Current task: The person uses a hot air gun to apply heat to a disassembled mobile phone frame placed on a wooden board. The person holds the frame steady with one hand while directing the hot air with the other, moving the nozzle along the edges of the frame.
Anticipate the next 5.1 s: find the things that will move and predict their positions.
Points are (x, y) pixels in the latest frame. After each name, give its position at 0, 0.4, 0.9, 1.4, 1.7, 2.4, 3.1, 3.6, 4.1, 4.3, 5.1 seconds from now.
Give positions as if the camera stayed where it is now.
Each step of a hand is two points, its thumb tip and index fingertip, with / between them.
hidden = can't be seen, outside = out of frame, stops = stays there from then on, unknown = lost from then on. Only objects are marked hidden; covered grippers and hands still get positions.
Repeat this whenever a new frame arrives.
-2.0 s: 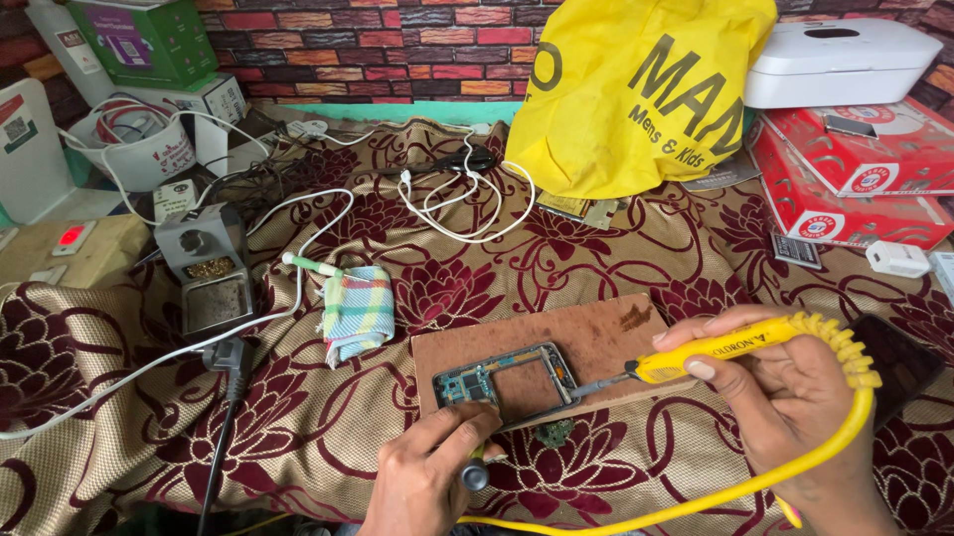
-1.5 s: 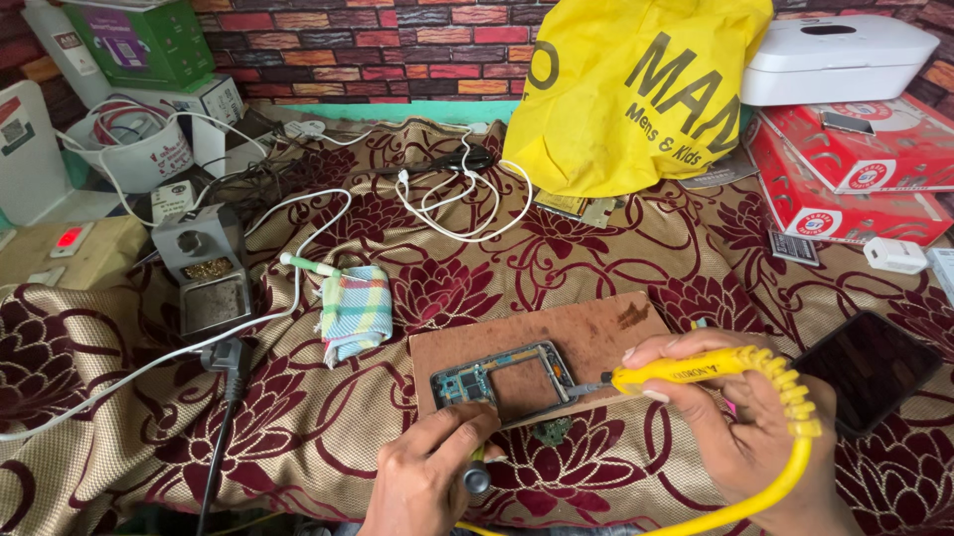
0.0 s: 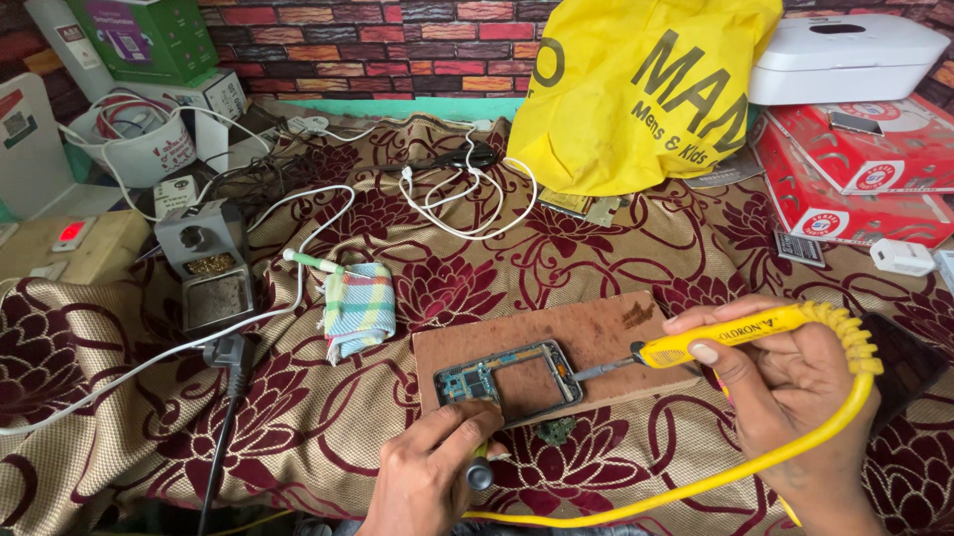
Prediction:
yellow soldering iron: (713, 338) (713, 339) (714, 336) (707, 341) (712, 340) (713, 340) (712, 340) (709, 341) (707, 347) (704, 349) (700, 355)
right hand: (711, 340)/(720, 316) (711, 340)/(715, 316) (714, 339)/(722, 314) (704, 343)/(709, 318) (710, 342)/(720, 318) (712, 342)/(720, 319) (712, 342)/(722, 318) (708, 344)/(711, 319) (705, 350)/(710, 323) (702, 351)/(707, 325) (699, 361)/(711, 331)

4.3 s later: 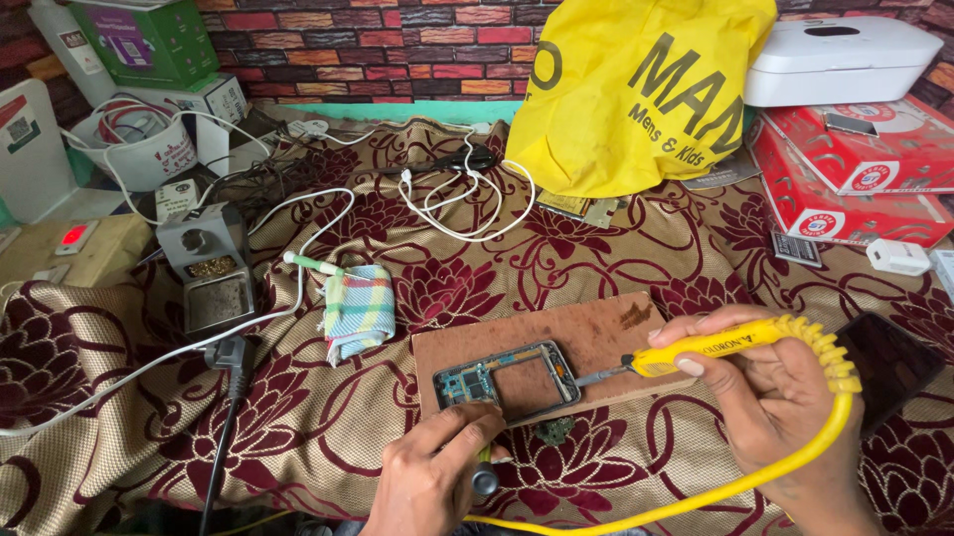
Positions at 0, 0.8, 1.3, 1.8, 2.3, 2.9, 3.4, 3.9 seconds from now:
yellow soldering iron: (701, 348) (697, 355) (702, 359) (710, 344) (705, 346) (689, 355) (669, 371) (714, 342)
small screwdriver with grey cap: (483, 473) (470, 462) (463, 459) (460, 453) stops
left hand: (486, 444)/(498, 420) (486, 444)/(491, 416) (484, 443)/(486, 414) (477, 444)/(477, 423) stops
right hand: (699, 351)/(703, 324) (696, 361)/(707, 331) (697, 365)/(703, 335) (707, 350)/(718, 320) (701, 350)/(706, 322) (686, 361)/(692, 332) (653, 373)/(678, 344) (709, 342)/(731, 313)

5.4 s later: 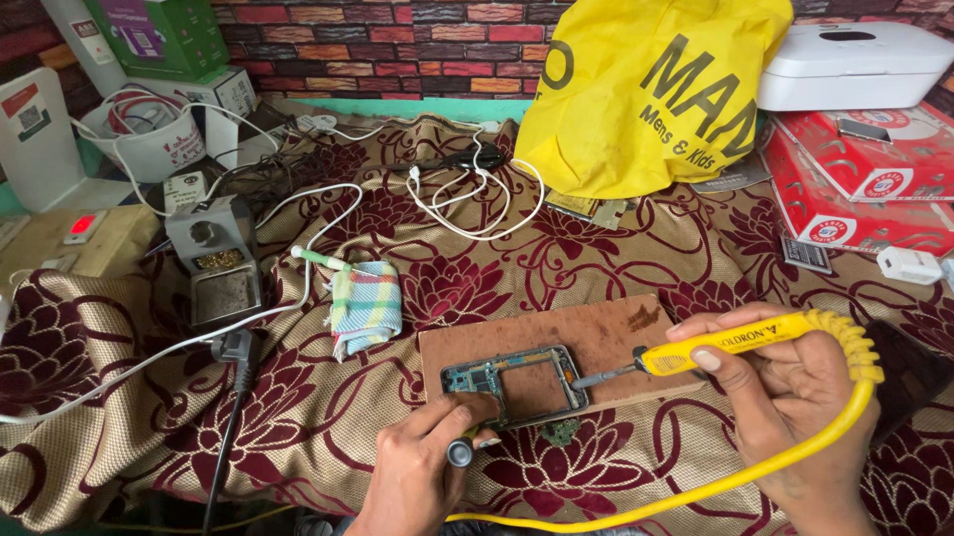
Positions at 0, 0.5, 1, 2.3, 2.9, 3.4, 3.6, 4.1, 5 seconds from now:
yellow soldering iron: (715, 345) (715, 346) (712, 348) (710, 352) (710, 350) (703, 354) (717, 346) (712, 348) (701, 363)
right hand: (711, 348)/(723, 322) (709, 347)/(719, 323) (709, 350)/(718, 325) (704, 355)/(706, 330) (705, 350)/(711, 328) (702, 356)/(715, 328) (716, 349)/(731, 323) (707, 350)/(717, 325) (691, 367)/(707, 340)

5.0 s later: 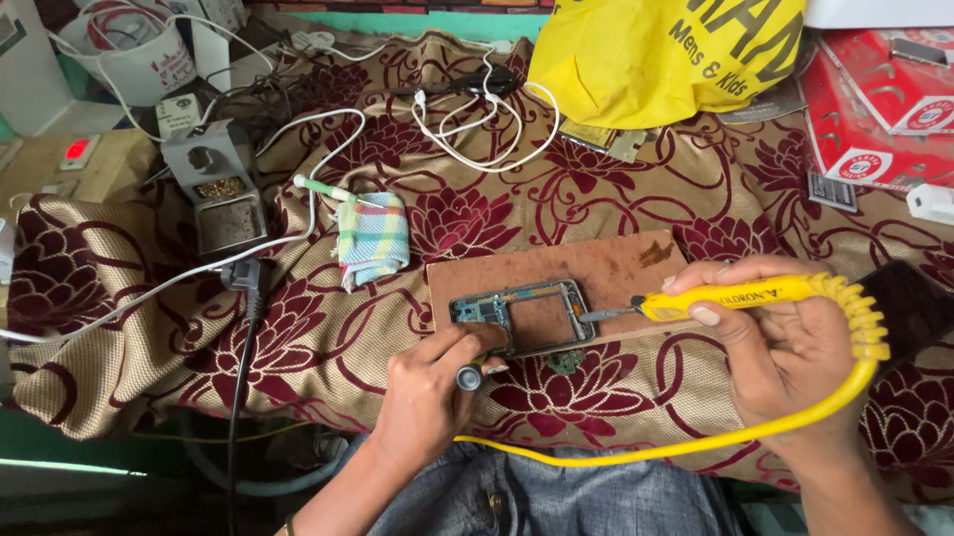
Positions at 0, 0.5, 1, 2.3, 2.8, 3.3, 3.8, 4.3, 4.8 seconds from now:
yellow soldering iron: (718, 298) (712, 300) (717, 287) (708, 294) (711, 287) (723, 284) (706, 295) (730, 280) (720, 279)
right hand: (707, 302)/(727, 274) (702, 306)/(726, 278) (712, 289)/(728, 274) (690, 301)/(721, 270) (708, 285)/(733, 261) (716, 284)/(734, 268) (701, 301)/(726, 272) (731, 279)/(763, 257) (711, 279)/(741, 264)

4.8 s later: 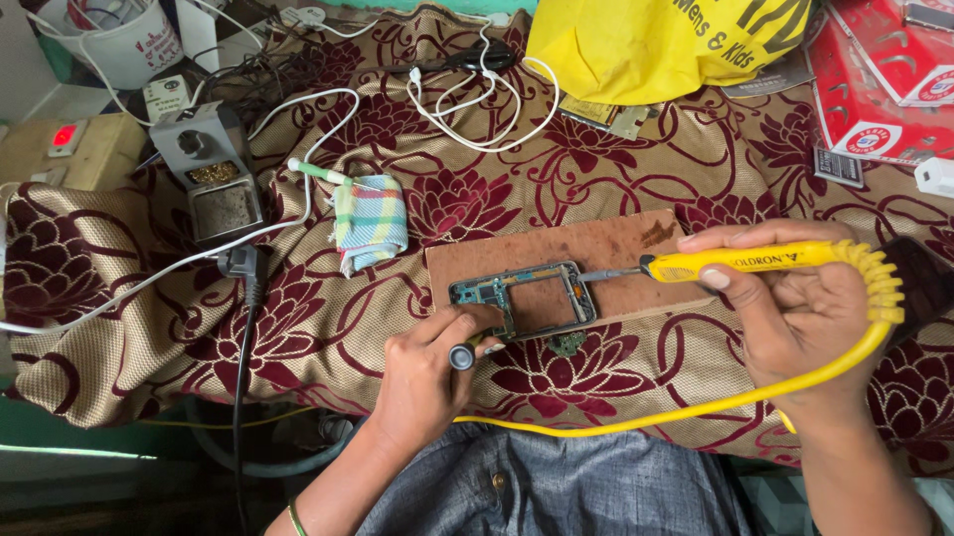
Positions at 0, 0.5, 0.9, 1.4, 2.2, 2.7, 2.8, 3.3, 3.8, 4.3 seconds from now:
yellow soldering iron: (727, 262) (701, 275) (687, 279) (719, 275) (731, 264) (721, 265) (738, 258) stops
thin pink and yellow tool: (760, 360) (747, 318) (745, 318) (751, 333) (759, 358) stops
right hand: (719, 262)/(750, 246) (685, 272)/(713, 246) (677, 273)/(697, 256) (715, 280)/(752, 242) (730, 260)/(772, 242) (720, 263)/(757, 237) (739, 256)/(785, 233) (737, 252)/(782, 228) (727, 259)/(769, 241) (728, 257)/(769, 240)

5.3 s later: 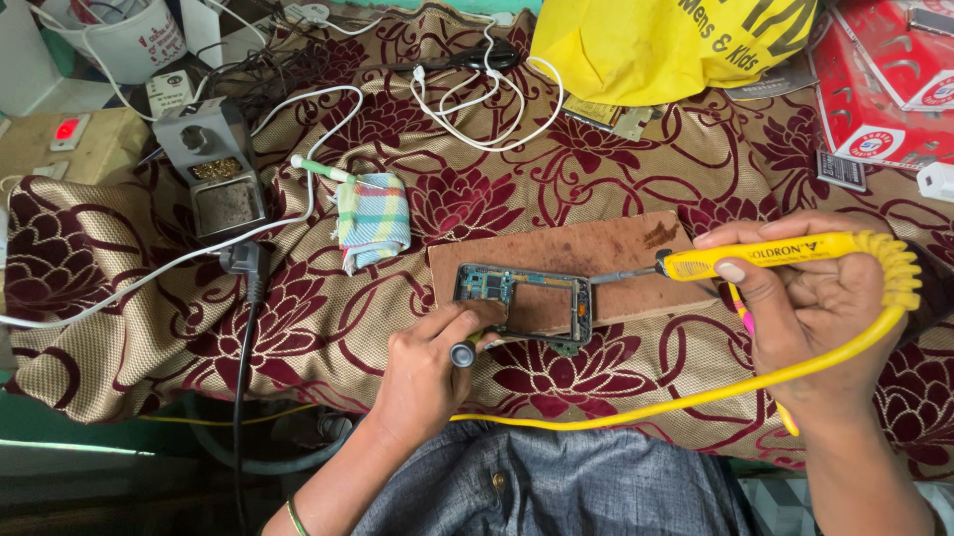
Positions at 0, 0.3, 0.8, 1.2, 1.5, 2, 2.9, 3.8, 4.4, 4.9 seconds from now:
yellow soldering iron: (738, 258) (731, 262) (708, 277) (718, 271) (723, 270) (712, 274) (715, 273) (688, 294) (703, 295) (683, 291)
thin pink and yellow tool: (760, 356) (760, 362) hidden hidden hidden hidden hidden (742, 304) (751, 322) (745, 305)
left hand: (488, 335)/(491, 318) (488, 336)/(492, 318) (485, 332)/(493, 316) (488, 332)/(494, 314) (489, 334)/(494, 317) (486, 337)/(495, 317) (486, 341)/(496, 317) (483, 339)/(489, 320) (470, 355)/(497, 322) (483, 331)/(492, 314)
right hand: (734, 256)/(776, 242) (726, 263)/(765, 245) (706, 279)/(740, 253) (714, 271)/(750, 248) (718, 272)/(756, 247) (709, 275)/(747, 251) (708, 275)/(750, 252) (679, 298)/(710, 274) (694, 299)/(724, 272) (681, 291)/(715, 269)

